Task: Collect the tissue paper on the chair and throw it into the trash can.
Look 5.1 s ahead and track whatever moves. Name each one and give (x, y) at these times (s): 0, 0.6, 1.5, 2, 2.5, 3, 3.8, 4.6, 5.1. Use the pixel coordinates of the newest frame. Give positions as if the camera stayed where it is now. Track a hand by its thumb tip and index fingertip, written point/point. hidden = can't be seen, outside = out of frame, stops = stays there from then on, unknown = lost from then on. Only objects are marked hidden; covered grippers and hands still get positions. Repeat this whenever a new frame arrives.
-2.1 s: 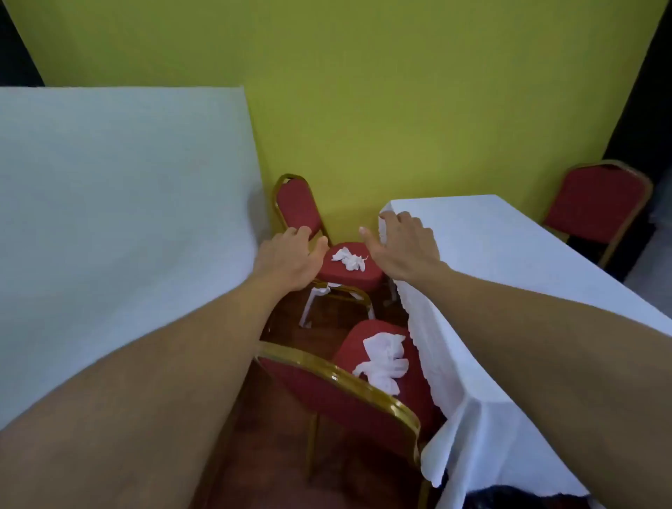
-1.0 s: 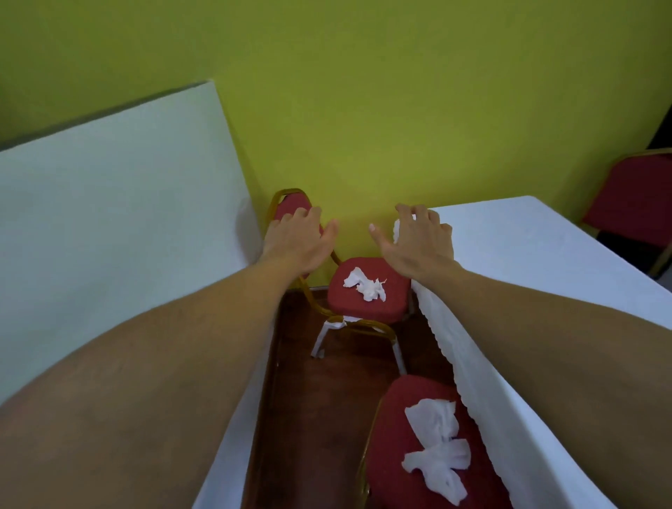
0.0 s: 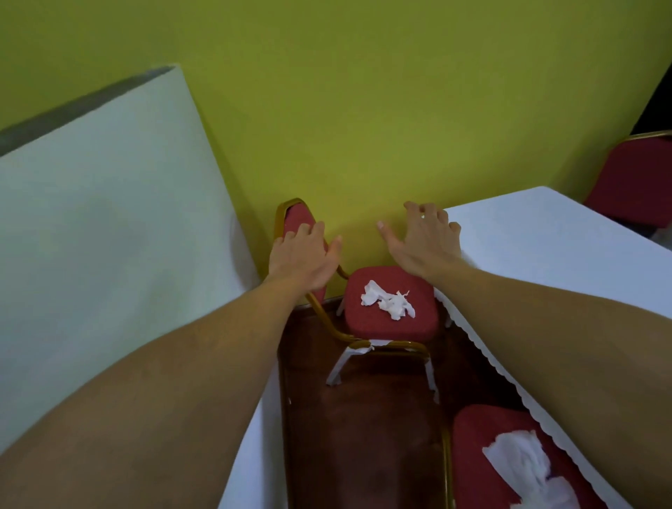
crumpled white tissue: (390, 301) (390, 301) (386, 294) (389, 309) (422, 294) (493, 355) (562, 501) (668, 492) outside
large white tissue: (530, 474) (530, 474) (530, 474) (530, 474) (530, 474) (530, 474) (527, 487) (633, 486) outside
left hand: (338, 234)/(321, 223) (368, 205)/(359, 199) (380, 292)/(385, 273) (380, 306)/(384, 300) (412, 299)/(418, 294) (479, 354)/(491, 352) (504, 483)/(551, 486) (648, 482)/(669, 484) outside
right hand: (382, 221)/(409, 208) (391, 211)/(411, 201) (383, 294)/(397, 282) (395, 309)/(394, 304) (417, 297)/(425, 291) (481, 356)/(492, 352) (508, 487)/(551, 493) (652, 495)/outside outside

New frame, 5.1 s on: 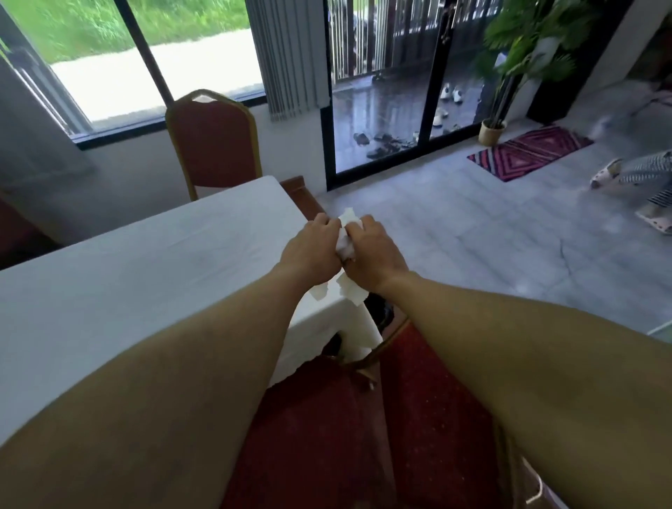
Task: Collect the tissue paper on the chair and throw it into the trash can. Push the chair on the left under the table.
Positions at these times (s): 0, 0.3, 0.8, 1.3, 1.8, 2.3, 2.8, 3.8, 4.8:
crumpled white tissue: (345, 239) (411, 197) (431, 183) (395, 215) (368, 263) (374, 286) (374, 286) hidden hidden
large white tissue: (345, 268) (402, 232) (427, 219) (405, 241) (378, 280) (375, 285) (375, 285) hidden hidden
left hand: (340, 252)/(338, 232) (396, 215)/(389, 195) (410, 208)/(403, 191) (389, 244)/(384, 232) (369, 288)/(363, 275) (365, 291)/(357, 270) (366, 271)/(365, 266) (171, 318)/(135, 282) outside
right hand: (348, 251)/(348, 234) (398, 211)/(396, 195) (412, 207)/(406, 192) (394, 240)/(389, 230) (372, 283)/(367, 274) (364, 294)/(357, 276) (368, 272)/(366, 271) (171, 321)/(144, 295) outside

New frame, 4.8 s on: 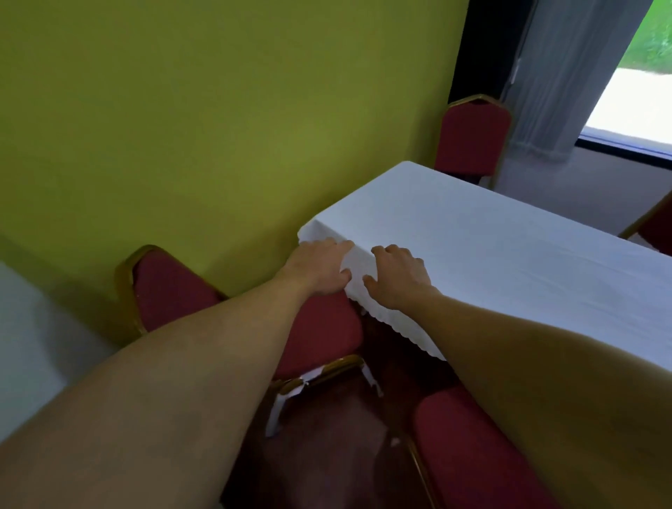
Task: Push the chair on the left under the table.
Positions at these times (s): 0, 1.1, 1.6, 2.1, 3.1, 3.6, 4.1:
red chair with gold frame: (304, 336) (257, 306) (251, 320) (271, 323) (281, 327) (286, 329) (291, 334)
left hand: (349, 265)/(350, 236) (160, 258)/(150, 245) (148, 270)/(132, 247) (171, 284)/(155, 270) (197, 291)/(173, 273) (206, 299)/(185, 280) (215, 307)/(191, 288)
right hand: (365, 274)/(377, 256) (169, 327)/(200, 298) (135, 356)/(164, 300) (176, 371)/(189, 312) (157, 337)/(183, 298) (176, 310)/(207, 311) (233, 340)/(262, 372)

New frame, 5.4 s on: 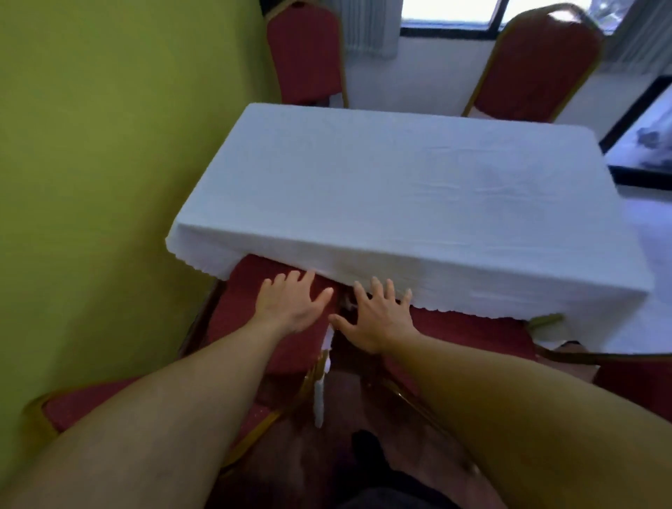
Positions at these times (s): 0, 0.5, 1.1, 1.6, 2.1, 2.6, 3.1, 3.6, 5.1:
red chair with gold frame: (494, 346) (494, 346) (494, 346) (491, 376) (468, 392) (451, 394) (446, 396) (448, 384) (432, 384)
left hand: (330, 288)/(310, 267) (555, 311)/(527, 275) outside outside outside outside/(558, 470) outside (478, 474)/(438, 475) (334, 442)/(321, 412)
right hand: (331, 313)/(358, 278) (530, 317)/(569, 297) outside outside outside (626, 475)/outside (613, 455)/(643, 436) (581, 460)/(618, 459) (520, 477)/(551, 488)

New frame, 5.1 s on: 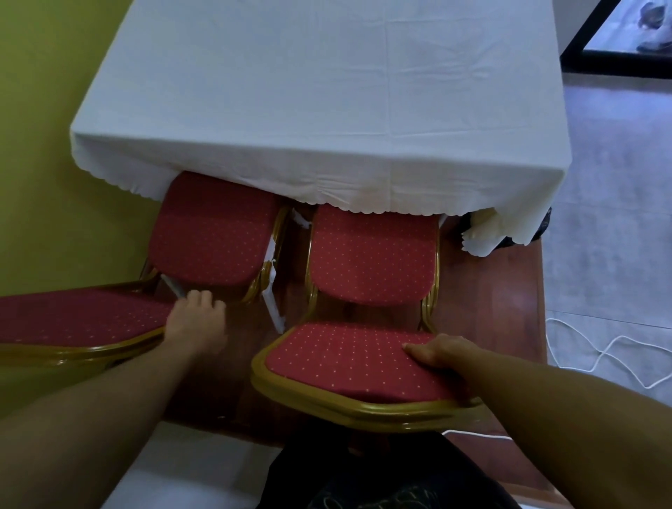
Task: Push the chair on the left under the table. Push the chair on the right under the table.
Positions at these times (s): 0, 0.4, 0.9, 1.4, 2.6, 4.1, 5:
red chair with gold frame: (205, 262) (188, 261) (195, 268) (168, 216) stops
red chair with gold frame: (373, 285) (360, 286) (358, 283) outside stops
left hand: (228, 328)/(219, 305) (135, 344)/(135, 331) (167, 344)/(160, 330) (299, 238)/(297, 222) outside outside outside
right hand: (403, 339)/(438, 347) (397, 336)/(441, 347) (393, 335)/(439, 342) (389, 248)/(423, 236) outside outside outside

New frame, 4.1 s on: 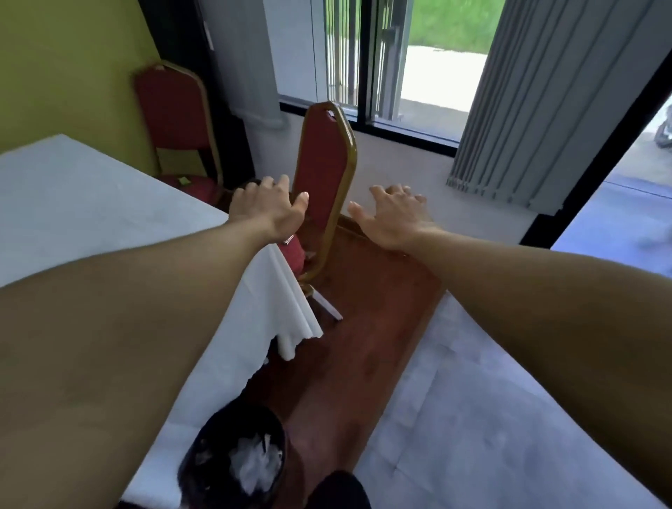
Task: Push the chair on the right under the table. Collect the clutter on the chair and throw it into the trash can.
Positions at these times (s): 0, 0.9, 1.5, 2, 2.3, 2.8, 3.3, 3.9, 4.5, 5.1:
left hand: (304, 194)/(282, 182) (331, 72)/(309, 66) (289, 29)/(271, 30) (260, 18)/(242, 23) (235, 12)/(215, 17) (197, 20)/(179, 29) (166, 18)/(145, 22) (158, 20)/(135, 23) (144, 89)/(124, 92) (181, 174)/(165, 180)
right hand: (352, 202)/(376, 191) (350, 78)/(359, 75) (295, 37)/(297, 43) (269, 19)/(269, 25) (243, 16)/(243, 22) (204, 21)/(202, 26) (167, 27)/(166, 35) (158, 23)/(153, 29) (147, 95)/(139, 92) (194, 179)/(173, 180)

